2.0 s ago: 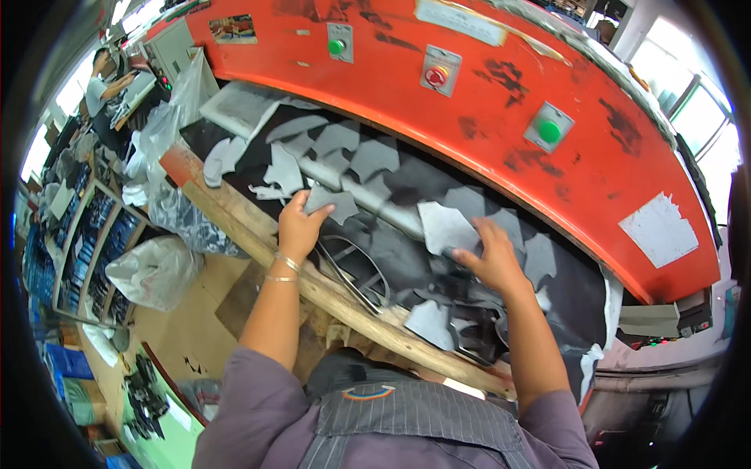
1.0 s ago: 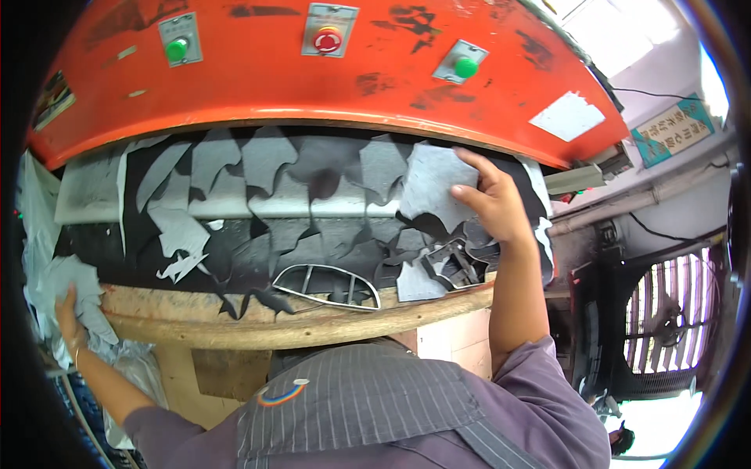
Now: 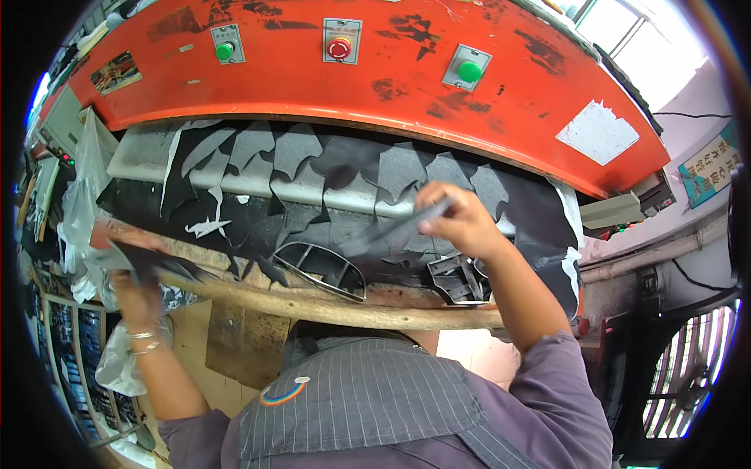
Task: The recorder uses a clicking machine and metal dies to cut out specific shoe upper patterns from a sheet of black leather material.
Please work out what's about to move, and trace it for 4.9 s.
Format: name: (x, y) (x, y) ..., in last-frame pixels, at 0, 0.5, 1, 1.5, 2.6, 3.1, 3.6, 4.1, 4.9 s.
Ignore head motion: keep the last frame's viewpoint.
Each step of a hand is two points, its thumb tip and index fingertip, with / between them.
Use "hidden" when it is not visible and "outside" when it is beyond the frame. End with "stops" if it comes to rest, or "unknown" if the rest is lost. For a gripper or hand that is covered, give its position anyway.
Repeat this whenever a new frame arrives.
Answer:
grey cut leather piece: (153, 263) (333, 447) outside hidden hidden hidden hidden hidden hidden
small stack of grey leather pieces: (158, 267) (344, 440) outside hidden hidden hidden hidden hidden hidden
grey cut leather piece: (397, 229) (324, 409) outside hidden hidden hidden hidden hidden hidden
grey cut leather piece: (393, 233) (328, 404) outside hidden hidden hidden hidden hidden hidden
angular metal cutting die: (460, 279) (464, 273) hidden hidden hidden hidden (198, 387) (216, 391) (216, 415)
left hand: (127, 262)/(142, 246) (332, 383)/(320, 364) outside outside unknown
right hand: (419, 229)/(420, 213) (457, 300)/(445, 267) (462, 295)/(459, 263) (333, 370)/(329, 337) (219, 320)/(222, 302) (187, 338)/(185, 325) (206, 397)/(203, 384) (225, 396)/(221, 383) (220, 425)/(220, 410)

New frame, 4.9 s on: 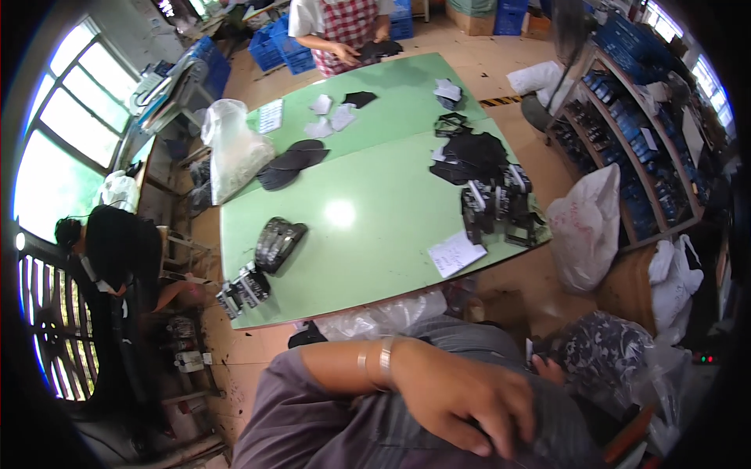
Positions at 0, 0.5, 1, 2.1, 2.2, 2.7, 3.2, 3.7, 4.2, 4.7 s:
angular metal cutting die: (537, 351) (528, 306) (487, 270) (521, 231) (524, 229) (523, 228) (542, 235) stops
angular metal cutting die: (471, 216) (471, 216) (471, 216) (469, 204) (468, 204) (468, 208) (401, 252) (362, 303) outside outside
metal cutting die with white lettering: (483, 208) (483, 208) (483, 208) (479, 205) (476, 205) (474, 200) (409, 245) (425, 252) stops
left hand: (479, 457)/(511, 452) (441, 349)/(443, 342) (464, 287)/(451, 275) (486, 196)/(450, 190) (484, 196)/(450, 190) (481, 192)/(445, 182) (416, 239)/(380, 230) (316, 302)/(326, 293) outside outside
right hand: (533, 357)/(534, 361) (524, 316)/(526, 322) (506, 291)/(495, 271) (524, 255)/(520, 241) (524, 259)/(523, 245) (524, 252)/(519, 236) (526, 262)/(521, 241) (488, 297)/(471, 278) (356, 468)/outside outside

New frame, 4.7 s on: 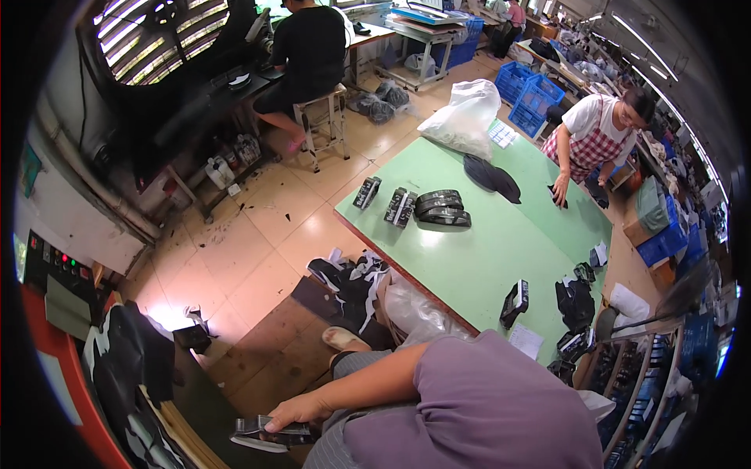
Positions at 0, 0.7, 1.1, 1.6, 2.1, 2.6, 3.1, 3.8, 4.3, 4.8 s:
angular metal cutting die: (270, 433) (257, 323) (179, 417) outside outside outside (141, 418) (152, 440) stops
left hand: (214, 468)/(205, 467) (246, 468)/(242, 464) outside outside outside outside (181, 444)/(176, 447) (184, 454)/(175, 454) stops
right hand: (266, 428)/(263, 439) (267, 342)/(273, 341) (215, 399)/(203, 395) outside outside outside (132, 403)/(135, 400) (169, 426)/(145, 423) (176, 428)/(151, 425) (156, 420)/(141, 421)

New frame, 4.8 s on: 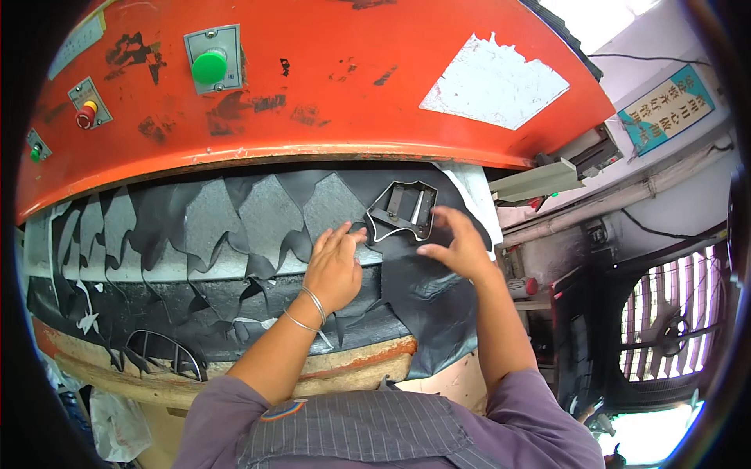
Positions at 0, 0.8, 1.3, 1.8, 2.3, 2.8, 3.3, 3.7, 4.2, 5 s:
angular metal cutting die: (404, 211) (407, 215) (402, 206) (397, 204) (397, 202) (393, 201) (397, 204) (399, 212) (399, 212) (388, 199)
wood-edged sliding press table: (258, 293) (258, 293) (258, 293) (258, 293) (258, 293) (258, 293) (258, 293) (258, 293) (258, 293) (237, 270)
left hand: (355, 260)/(361, 239) (357, 260)/(361, 243) (375, 252)/(377, 222) (369, 249)/(370, 217) (358, 229)/(359, 193) (350, 233)/(352, 194) (357, 239)/(356, 200) (295, 223)/(298, 189) unknown
right hand: (420, 255)/(434, 214) (432, 205)/(434, 207) (422, 243)/(421, 218) (411, 243)/(419, 219) (444, 242)/(451, 200) (415, 241)/(424, 201) (421, 246)/(428, 207) (434, 248)/(454, 203) (153, 224)/(174, 163) (334, 375)/(319, 352)

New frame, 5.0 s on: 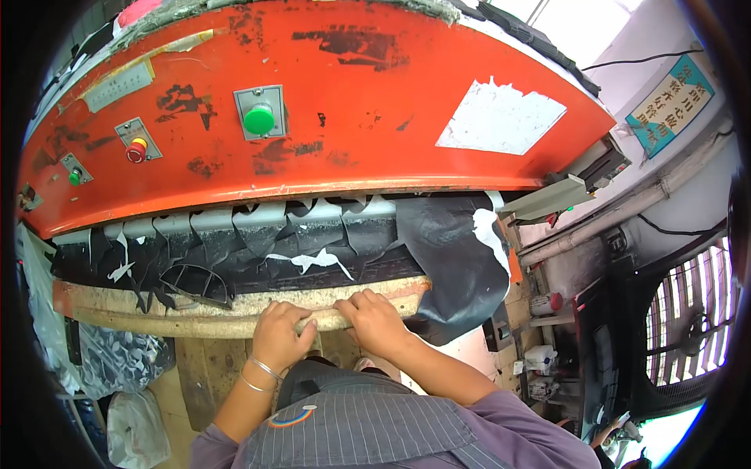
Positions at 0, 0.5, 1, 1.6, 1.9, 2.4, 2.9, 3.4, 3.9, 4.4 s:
angular metal cutting die: (396, 189) (392, 184) (437, 202) (399, 229) (420, 185) (395, 222) (430, 177) (425, 177) (429, 176) (431, 174)
black cut leather piece: hidden hidden (435, 209) (393, 241) (419, 191) (387, 237) (347, 257) stops
wood-edged sliding press table: (270, 260) (286, 266) stops
left hand: (312, 324)/(307, 317) (357, 246)/(359, 240) (410, 220)/(400, 187) (376, 234)/(376, 225) (369, 235)/(366, 228) (413, 259)/(396, 253) (325, 273)/(306, 241) (386, 170)/(386, 157) (398, 174)/(395, 169) (367, 176)/(363, 152)
right hand: (351, 329)/(340, 306) (397, 218)/(400, 174) (445, 241)/(427, 194) (424, 266)/(398, 217) (435, 225)/(418, 179) (417, 258)/(389, 211) (440, 209)/(426, 164) (443, 203)/(457, 170) (451, 197)/(456, 179) (458, 190)/(473, 169)

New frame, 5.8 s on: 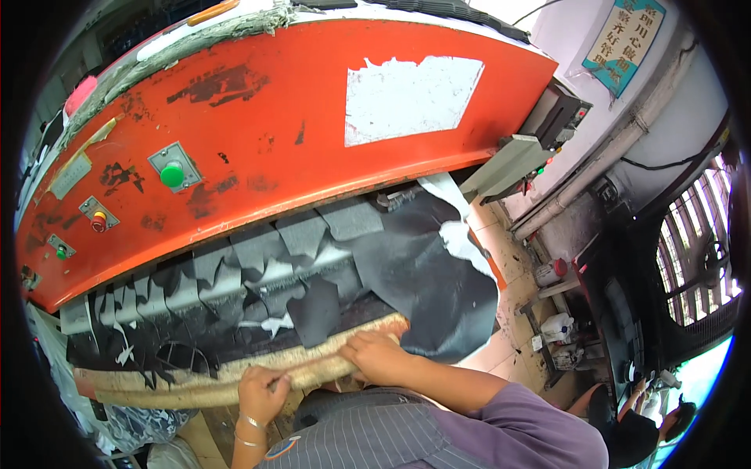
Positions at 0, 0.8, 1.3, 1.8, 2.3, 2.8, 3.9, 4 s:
angular metal cutting die: (399, 197) (466, 220) (390, 324) (376, 301) (318, 214) (333, 214) stops
grey-backed cut leather piece: hidden (458, 225) (386, 330) (336, 367) (331, 360) stops
wood-edged sliding press table: (258, 317) (274, 334) stops
left hand: (284, 380)/(280, 378) (376, 253)/(366, 216) (389, 336)/(373, 293) (311, 375)/(301, 365) (291, 249)/(281, 228) (295, 248)/(283, 222) (301, 254)/(294, 234) (301, 259)/(296, 241)
right hand: (355, 373)/(343, 354) (460, 218)/(460, 194) (390, 331)/(374, 317) (368, 317)/(362, 290) (314, 229)/(308, 204) (348, 232)/(350, 190) (353, 229)/(355, 204) (352, 229)/(355, 207)

